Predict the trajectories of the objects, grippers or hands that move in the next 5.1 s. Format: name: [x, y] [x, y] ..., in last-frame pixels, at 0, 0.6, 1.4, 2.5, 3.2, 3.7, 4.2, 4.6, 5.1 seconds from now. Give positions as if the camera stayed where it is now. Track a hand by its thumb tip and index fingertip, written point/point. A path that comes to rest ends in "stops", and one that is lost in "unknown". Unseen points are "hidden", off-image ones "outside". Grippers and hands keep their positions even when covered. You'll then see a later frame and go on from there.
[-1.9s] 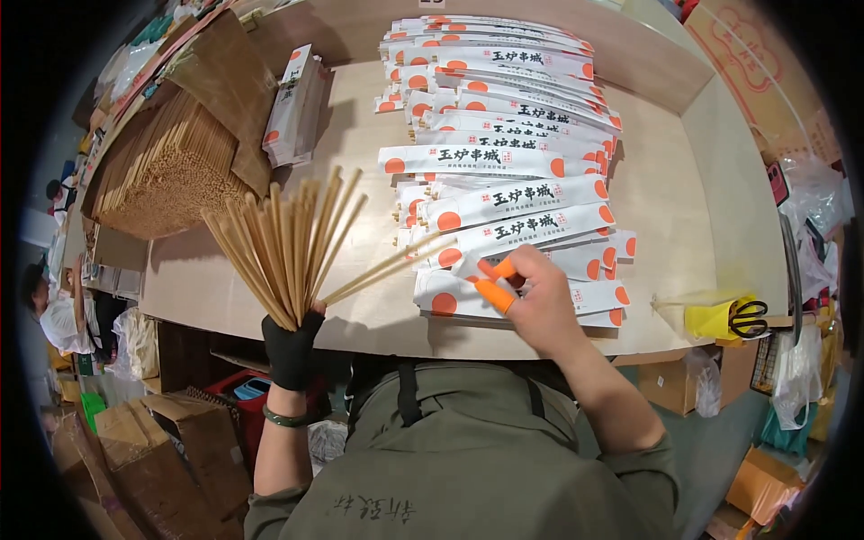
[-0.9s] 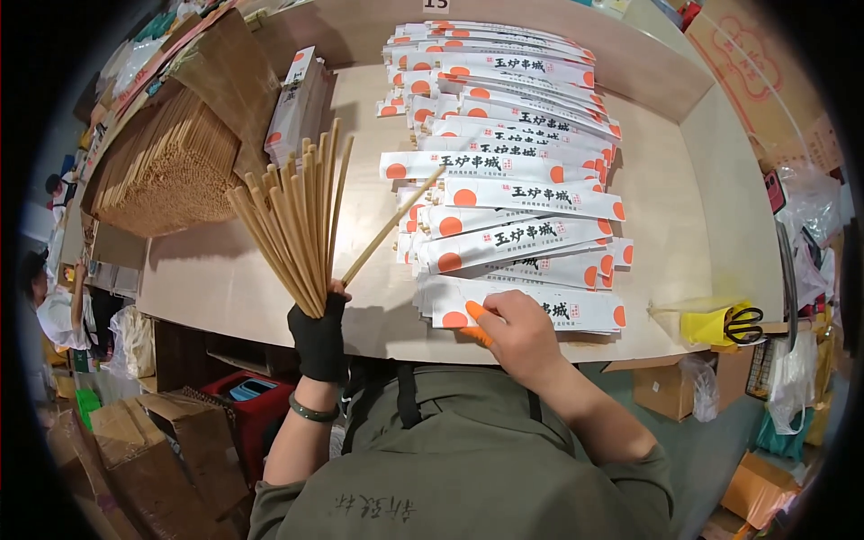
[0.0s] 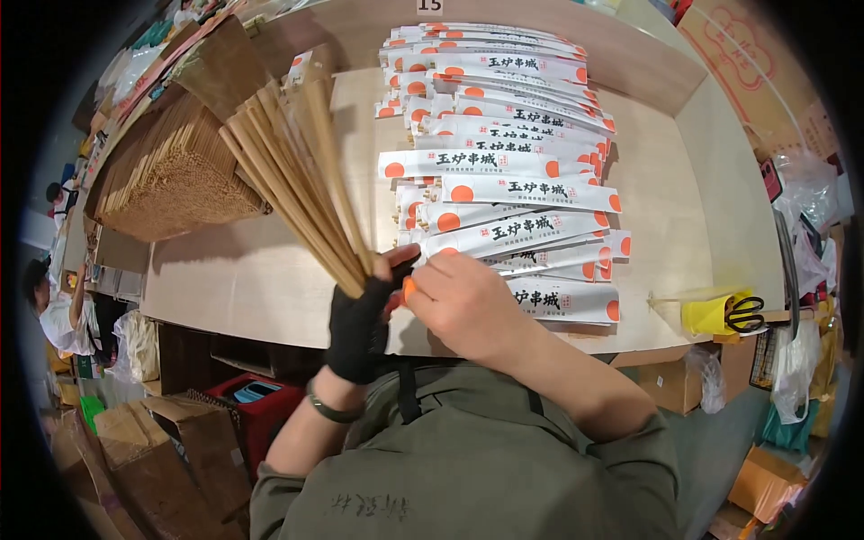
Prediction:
bundle of bamboo chopsticks: [308, 182] [313, 215] [326, 182] [330, 250] [330, 193] [308, 224] [316, 247] [308, 160] [348, 212]
white and orange paper sleeve: [506, 256] [526, 216] [526, 216] hidden hidden hidden hidden hidden hidden
white and orange paper sleeve: hidden [526, 302] [530, 235] [522, 175] stops
white and orange paper sleeve: hidden hidden hidden [524, 275] [523, 206] stops
white and orange paper sleeve: hidden hidden hidden hidden [531, 298] [534, 295] [538, 277] [513, 235] [529, 228]
left hand: [378, 265]/[390, 254] [346, 285]/[346, 289] [373, 261]/[389, 252] [330, 317]/[324, 313] [358, 258]/[360, 259] [336, 296]/[332, 298] [324, 310]/[320, 312] [371, 245]/[384, 248] [351, 281]/[351, 280]
right hand: [435, 302]/[437, 291] [475, 313]/[484, 307] [445, 293]/[441, 270] [489, 286]/[503, 284] [472, 331]/[471, 312] [468, 326]/[471, 310] [489, 294]/[502, 288] [455, 266]/[457, 242] [484, 304]/[494, 301]

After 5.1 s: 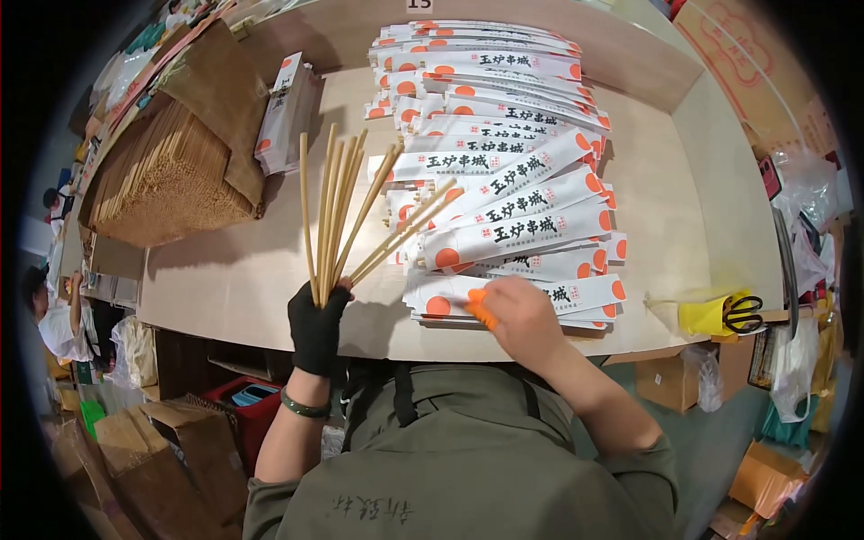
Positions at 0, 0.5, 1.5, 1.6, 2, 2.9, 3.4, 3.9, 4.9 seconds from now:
bundle of bamboo chopsticks: [337, 216] [342, 216] [324, 240] [331, 248] [304, 169] [321, 248] [334, 256] [312, 192] [373, 288]
white and orange paper sleeve: [527, 296] [525, 289] [502, 201] [502, 201] [502, 201] hidden hidden hidden hidden
white and orange paper sleeve: hidden hidden [521, 276] [523, 276] [506, 237] [509, 200] [509, 200] hidden hidden
white and orange paper sleeve: hidden hidden hidden hidden hidden [528, 278] [530, 281] [505, 213] [505, 213]
left hand: [342, 287]/[343, 285] [348, 297]/[357, 285] [331, 309]/[328, 312] [327, 314]/[322, 317] [348, 250]/[369, 243] [322, 313]/[321, 316] [314, 313]/[311, 318] [337, 251]/[351, 249] [329, 321]/[328, 315]
right hand: [476, 308]/[486, 305] [451, 311]/[458, 296] [478, 286]/[494, 288] [482, 285]/[498, 284] [428, 276]/[428, 263] [493, 283]/[503, 283] [489, 289]/[496, 276] [464, 310]/[465, 287] [496, 288]/[500, 279]

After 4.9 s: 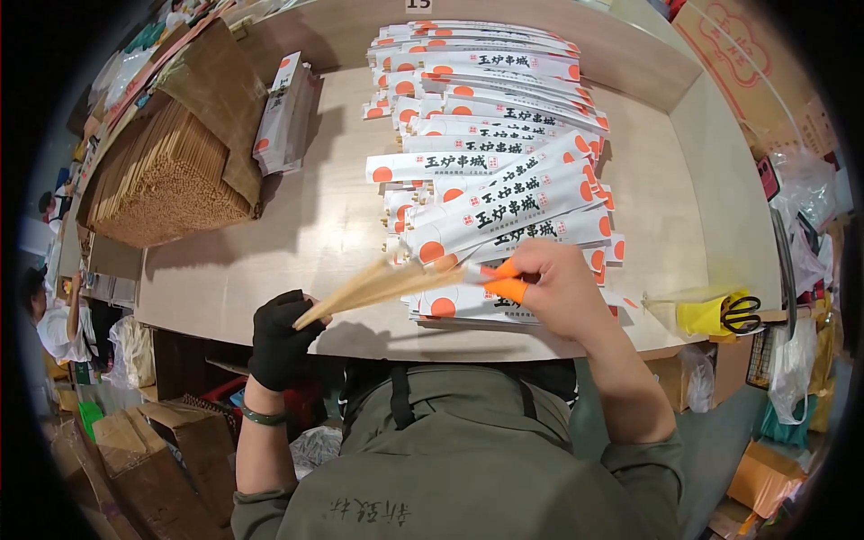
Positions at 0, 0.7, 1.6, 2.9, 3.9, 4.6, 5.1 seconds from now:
bundle of bamboo chopsticks: [371, 286] [329, 198] [340, 254] [378, 271] hidden hidden hidden
large pile of sleeved chopsticks: [491, 139] [491, 139] [491, 139] [491, 139] [487, 133] [472, 64] [486, 92]
small stack of empty paper sleeves: [510, 304] [510, 304] [510, 304] [510, 304] [526, 307] [492, 307] [507, 308]
white and orange paper sleeve: [533, 283] [508, 212] [508, 212] hidden hidden hidden hidden
white and orange paper sleeve: hidden [527, 308] [528, 276] [540, 190] hidden hidden hidden
white and orange paper sleeve: hidden hidden hidden [525, 297] [486, 227] hidden hidden
left hand: [327, 319]/[326, 314] [328, 258]/[342, 253] [323, 320]/[319, 326] [329, 327]/[331, 320] [470, 331]/[443, 291] [487, 331]/[485, 301] [191, 133]/[171, 130]
right hand: [494, 287]/[499, 278] [473, 331]/[468, 316] [484, 287]/[494, 272] [483, 317]/[482, 308] [492, 231]/[491, 184] [465, 139]/[457, 101] [475, 181]/[476, 136]

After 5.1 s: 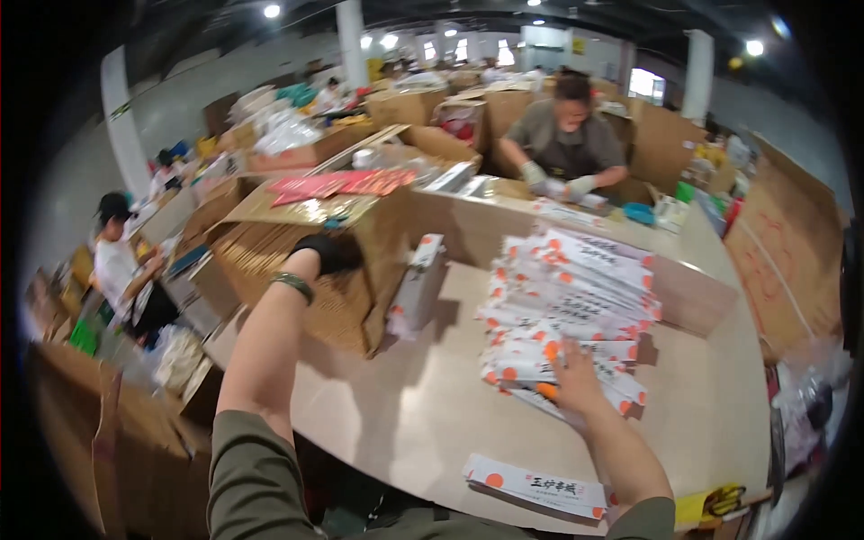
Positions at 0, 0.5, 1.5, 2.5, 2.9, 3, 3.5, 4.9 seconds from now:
bundle of bamboo chopsticks: hidden hidden [407, 402] [404, 386] [394, 407] [396, 412] [419, 346] [408, 354]
large pile of sleeved chopsticks: [570, 317] [572, 328] [567, 338] stops
white and orange paper sleeve: hidden hidden hidden [551, 473] [559, 460] [558, 463] [546, 448] [545, 445]
left hand: [352, 257]/[332, 239] [354, 243]/[350, 238] [439, 440]/[437, 423] [421, 447]/[420, 443] [394, 453]/[391, 443] [387, 450]/[384, 438] [450, 420]/[449, 414] [451, 447]/[444, 439]
right hand: [543, 386]/[554, 351] [535, 416]/[543, 393] [391, 427]/[411, 390] [506, 490]/[509, 478] [523, 459]/[531, 457] [522, 463]/[530, 457] [508, 471]/[507, 454] [481, 475]/[486, 459]

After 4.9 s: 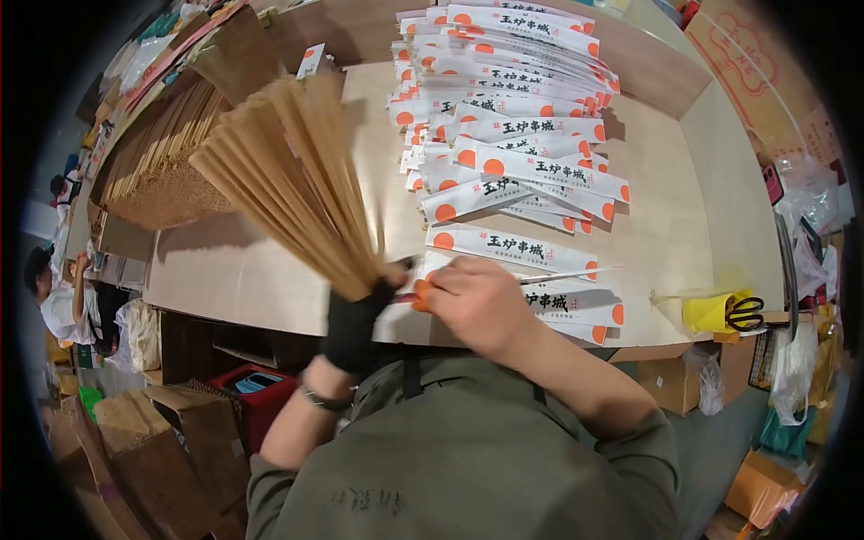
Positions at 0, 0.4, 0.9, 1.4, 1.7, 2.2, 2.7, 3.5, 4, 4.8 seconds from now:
bundle of bamboo chopsticks: [300, 182] [349, 198] [316, 240] [348, 245] [339, 153] [336, 204] [327, 228] [393, 180] [420, 114] [316, 225]
white and orange paper sleeve: [520, 282] [514, 218] [514, 218] [514, 218] [514, 218] [514, 218] [514, 218] hidden hidden hidden
white and orange paper sleeve: hidden [537, 302] [536, 279] [542, 277] [515, 249] [517, 240] [517, 240] [517, 240] [517, 240] hidden
white and orange paper sleeve: hidden hidden hidden hidden hidden [537, 303] [540, 282] [484, 219] [508, 194] hidden
white and orange paper sleeve: hidden hidden hidden hidden hidden hidden hidden hidden [528, 288] [544, 268]
left hand: [393, 280]/[382, 273] [379, 267]/[370, 263] [339, 301]/[330, 295] [334, 294]/[325, 281] [409, 242]/[411, 236] [363, 276]/[357, 278] [337, 302]/[332, 297] [418, 261]/[408, 254] [407, 201]/[393, 195] [341, 301]/[339, 303]
right hand: [443, 307]/[441, 284] [487, 323]/[488, 310] [500, 282]/[513, 281] [502, 286]/[507, 277] [466, 276]/[457, 254] [490, 305]/[500, 301] [503, 286]/[513, 277] [484, 313]/[466, 271] [481, 315]/[473, 299] [496, 266]/[512, 266]

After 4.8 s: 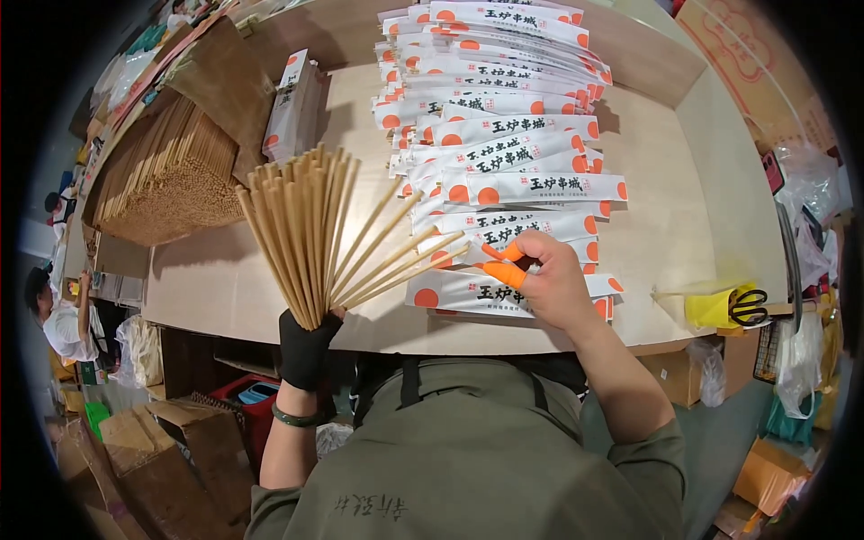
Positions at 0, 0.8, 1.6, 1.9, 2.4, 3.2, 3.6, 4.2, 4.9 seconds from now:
bundle of bamboo chopsticks: [305, 236] [311, 184] [280, 217] [268, 238] [293, 187] [304, 211] [315, 232] [343, 227] [321, 167]
white and orange paper sleeve: [540, 270] [516, 270] [530, 225] [530, 225] [530, 225] [530, 225] [530, 225] hidden hidden
white and orange paper sleeve: hidden hidden [531, 300] [531, 286] [528, 275] [574, 238] stops
white and orange paper sleeve: hidden hidden hidden hidden hidden [524, 291] [538, 272] [528, 277] [531, 215]
left hand: [335, 312]/[333, 314] [388, 280]/[389, 270] [334, 285]/[333, 290] [316, 306]/[308, 301] [372, 270]/[381, 261] [334, 288]/[336, 291] [319, 313]/[316, 316] [322, 311]/[319, 306] [359, 250]/[360, 253]
right hand: [490, 271]/[507, 271] [444, 304]/[442, 293] [475, 311]/[478, 305] [487, 289]/[500, 286] [436, 306]/[429, 287] [480, 299]/[488, 293] [506, 275]/[521, 270] [504, 280]/[508, 270] [469, 306]/[462, 277]

